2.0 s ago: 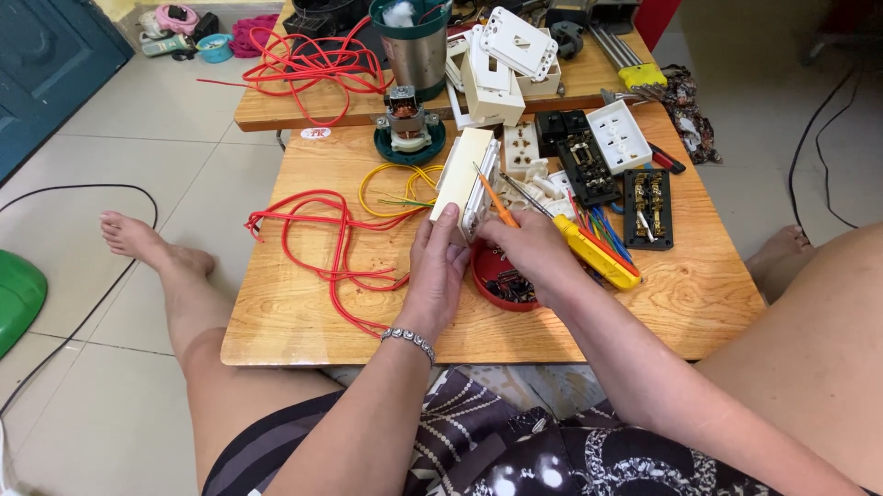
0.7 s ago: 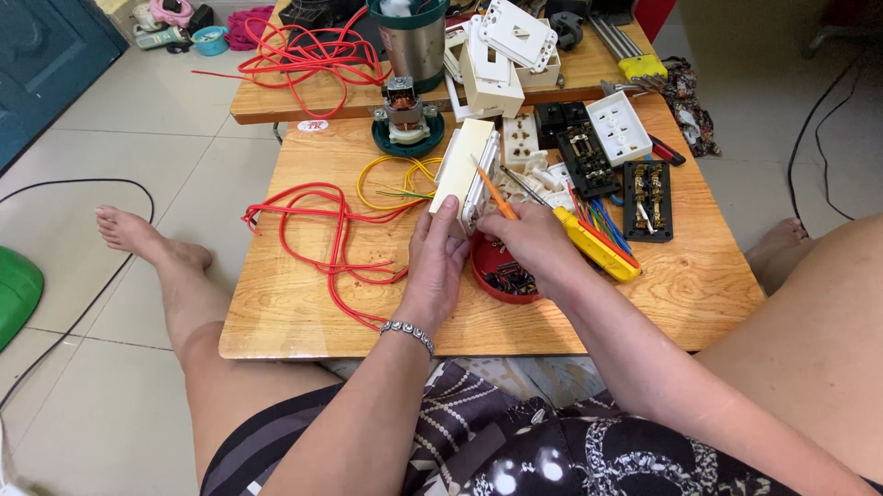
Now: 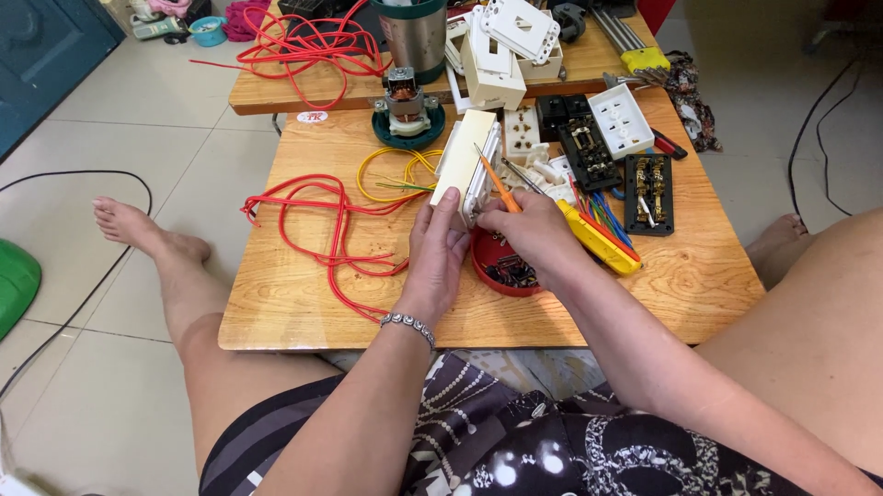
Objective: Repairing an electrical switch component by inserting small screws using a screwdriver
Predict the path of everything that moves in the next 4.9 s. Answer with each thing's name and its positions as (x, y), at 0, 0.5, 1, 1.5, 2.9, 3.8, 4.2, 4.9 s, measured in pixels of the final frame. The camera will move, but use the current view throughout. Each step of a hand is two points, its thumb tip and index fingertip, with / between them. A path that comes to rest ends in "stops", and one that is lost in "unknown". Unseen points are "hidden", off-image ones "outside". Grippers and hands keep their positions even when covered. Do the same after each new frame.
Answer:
small orange screwdriver: (498, 185) (495, 185) (498, 186) (499, 185) (501, 185) (501, 187) (498, 188) (532, 191)
left hand: (456, 186)/(446, 182) (453, 185)/(443, 181) (454, 186)/(446, 182) (456, 185)/(445, 182) (452, 187)/(446, 183) (454, 184)/(445, 179) (453, 187)/(447, 183) (434, 183)/(443, 184)
right hand: (483, 219)/(486, 215) (478, 210)/(483, 223) (474, 210)/(481, 224) (477, 216)/(483, 220) (480, 213)/(485, 216) (479, 212)/(484, 224) (483, 210)/(481, 226) (516, 223)/(526, 220)

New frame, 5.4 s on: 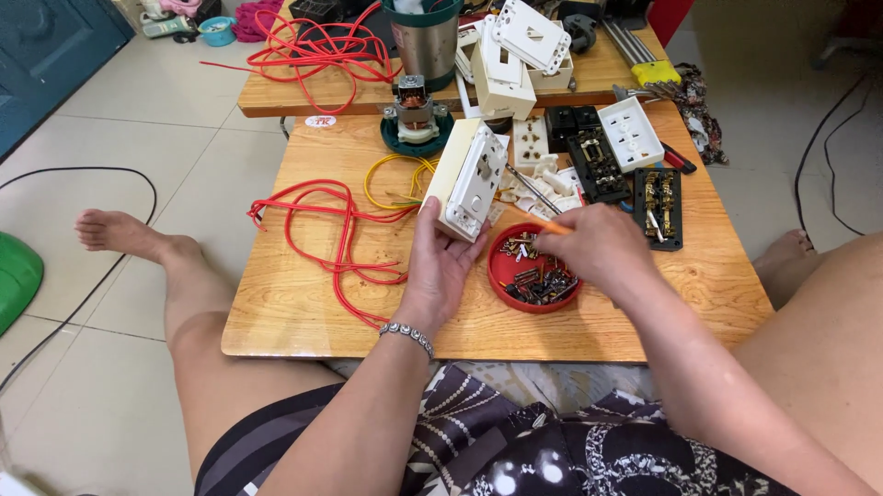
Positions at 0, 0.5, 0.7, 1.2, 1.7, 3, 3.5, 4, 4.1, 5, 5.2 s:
cream and white switch socket box: (466, 178) (466, 179) (466, 179) (463, 179) (460, 186) (471, 198) stops
small orange screwdriver: (548, 226) (531, 231) (522, 236) (534, 239) (543, 172) (544, 200) (546, 220) (555, 225) (557, 225) (550, 217) (552, 216)
left hand: (429, 195)/(452, 202) (426, 194)/(453, 203) (425, 195)/(450, 204) (410, 195)/(449, 201) (399, 200)/(443, 204) (482, 209)/(435, 195) (487, 214)/(448, 197) (500, 221)/(456, 196) (505, 226)/(459, 199) stops
right hand: (534, 244)/(541, 240) (532, 253)/(534, 247) (530, 261)/(531, 256) (546, 268)/(538, 265) (540, 186)/(539, 198) (558, 211)/(547, 198) (563, 228)/(549, 218) (578, 229)/(552, 225) (581, 227)/(554, 220) (570, 231)/(552, 209) (569, 230)/(554, 222)

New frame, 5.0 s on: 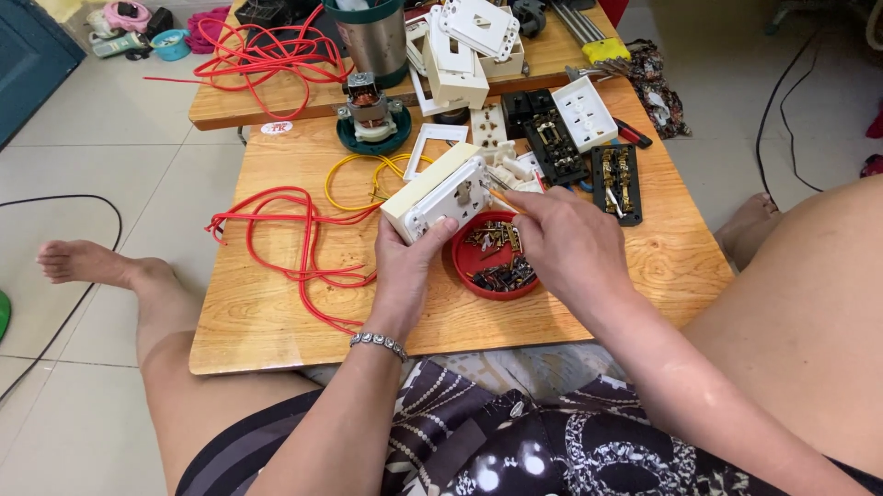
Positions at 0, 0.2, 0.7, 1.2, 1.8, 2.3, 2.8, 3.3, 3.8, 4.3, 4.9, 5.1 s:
small orange screwdriver: (508, 207) (509, 205) (513, 206) (528, 206) (519, 207) (511, 205) (518, 208) (525, 211) (512, 211) (522, 218) stops
right hand: (527, 219)/(509, 198) (526, 218)/(513, 211) (531, 222)/(514, 215) (533, 224)/(518, 203) (525, 225)/(519, 206) (525, 216)/(517, 210) (531, 225)/(522, 206) (526, 227)/(517, 202) (521, 227)/(519, 218) (528, 232)/(512, 210) (516, 233)/(508, 212) (523, 240)/(513, 218)

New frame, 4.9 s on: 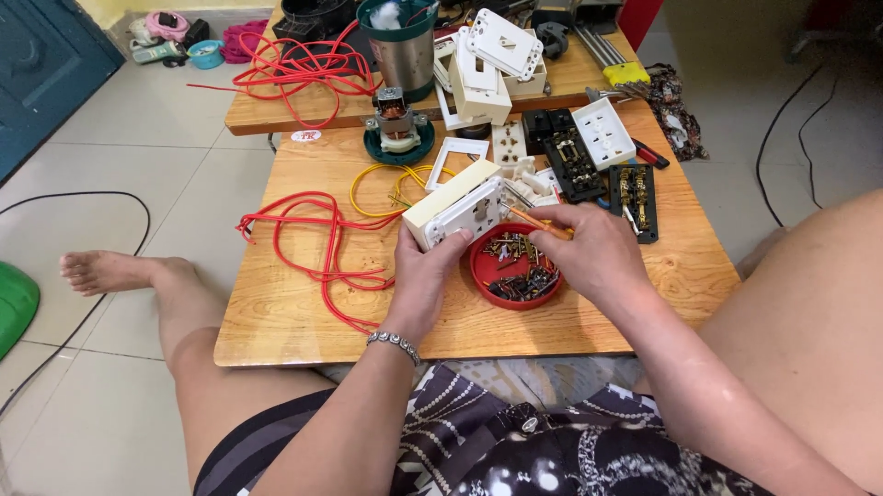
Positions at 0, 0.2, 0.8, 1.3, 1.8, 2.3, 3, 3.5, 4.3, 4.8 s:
cream and white switch socket box: (457, 208) (458, 208) (456, 213) (484, 200) (467, 213) (443, 200) (445, 199) (449, 199) (448, 202) (446, 212)
small orange screwdriver: (541, 225) (540, 225) (543, 190) (553, 217) (507, 199) (491, 234) (500, 237) (513, 250) (510, 236) (504, 231)
left hand: (478, 232)/(431, 205) (476, 235)/(432, 207) (477, 245)/(429, 215) (500, 249)/(449, 200) (498, 251)/(460, 178) (467, 223)/(422, 195) (473, 225)/(426, 195) (475, 225)/(430, 194) (464, 228)/(436, 193) (464, 229)/(439, 196)
right hand: (539, 240)/(531, 219) (545, 247)/(535, 226) (531, 203)/(535, 205) (541, 164)/(519, 196) (493, 200)/(495, 214) (509, 249)/(496, 238) (514, 241)/(500, 227) (514, 235)/(492, 233) (511, 260)/(505, 228) (516, 247)/(505, 232)

